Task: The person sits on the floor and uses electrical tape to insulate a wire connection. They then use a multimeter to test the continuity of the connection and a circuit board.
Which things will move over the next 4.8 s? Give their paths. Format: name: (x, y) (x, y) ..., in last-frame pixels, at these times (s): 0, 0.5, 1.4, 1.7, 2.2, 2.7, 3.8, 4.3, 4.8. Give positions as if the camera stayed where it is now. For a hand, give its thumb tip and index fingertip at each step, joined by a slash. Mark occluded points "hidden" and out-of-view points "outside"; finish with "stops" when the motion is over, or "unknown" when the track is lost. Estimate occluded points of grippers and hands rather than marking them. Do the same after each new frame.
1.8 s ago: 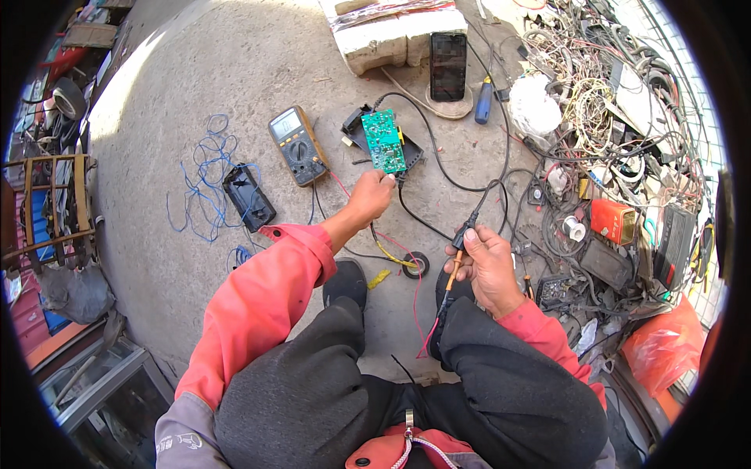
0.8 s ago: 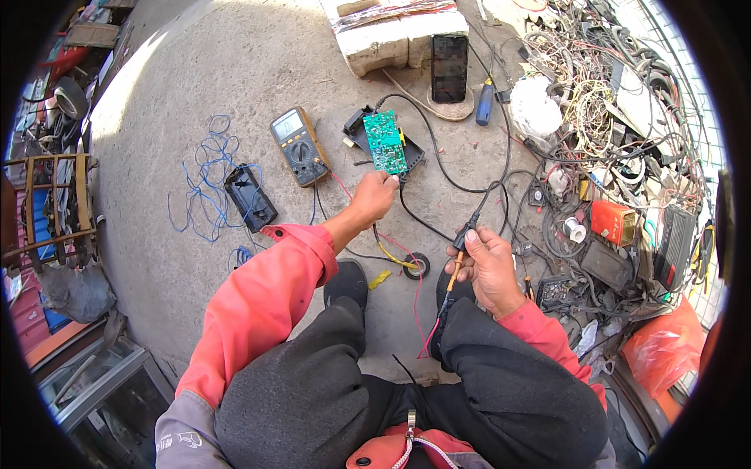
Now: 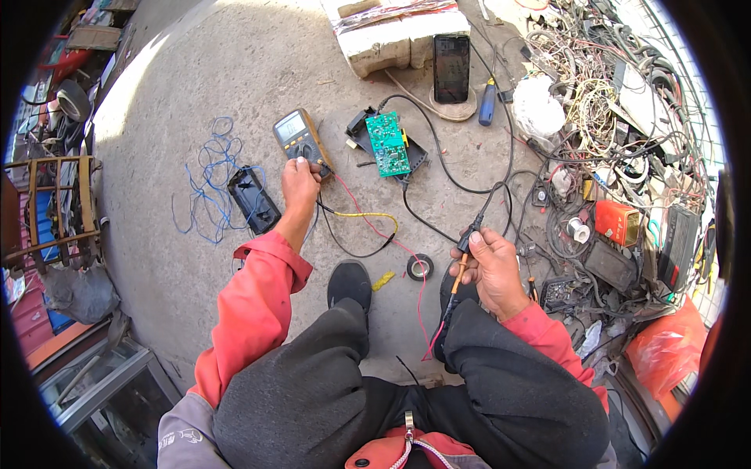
black charger plug with cable: (468, 237) (469, 237) (469, 238) (469, 238) (469, 238) (469, 237) (471, 237) (477, 230) (485, 227)
orange test probe with red lead: (459, 274) (459, 275) (459, 276) (460, 276) (459, 276) (459, 276) (459, 273) (462, 261) (462, 256)
black test probe with yellow-taped lead: (388, 240) (388, 240) (372, 231) (372, 231) (372, 231) (373, 232) (412, 193) (445, 256) (442, 254)
left hand: (301, 157)/(312, 165) (307, 147)/(316, 156) (395, 178)/(391, 188) (394, 179)/(390, 188) (395, 179)/(389, 189) (397, 179)/(392, 189) (421, 196)/(414, 206) (464, 275)/(445, 283) (461, 272)/(447, 278)
right hand: (475, 234)/(464, 237) (475, 234)/(464, 239) (476, 234)/(464, 239) (476, 235)/(465, 239) (475, 234)/(465, 239) (476, 234)/(465, 239) (477, 232)/(465, 238) (484, 227)/(473, 233) (496, 222)/(482, 229)

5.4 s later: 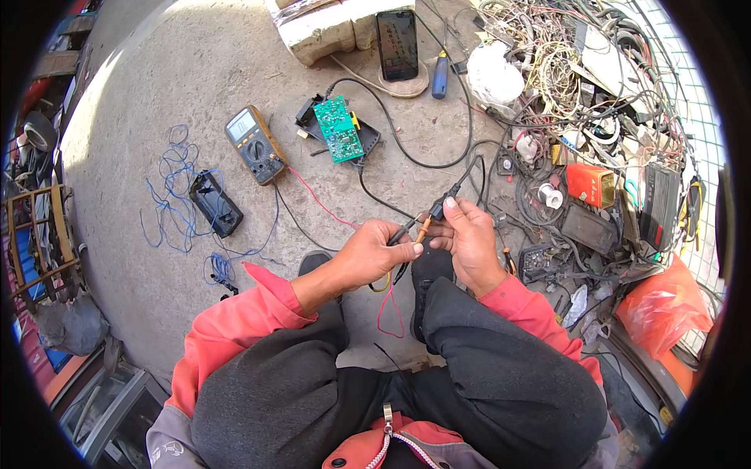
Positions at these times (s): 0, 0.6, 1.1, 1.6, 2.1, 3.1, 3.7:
orange test probe with red lead: (422, 231) (422, 231) (419, 242) (418, 245) (417, 246) hidden (418, 246)
black test probe with yellow-taped lead: (401, 232) (400, 234) (367, 229) (339, 220) stops
left hand: (424, 248)/(412, 258) (421, 248)/(409, 259) (391, 201)/(391, 225) (351, 162)/(355, 178) stops

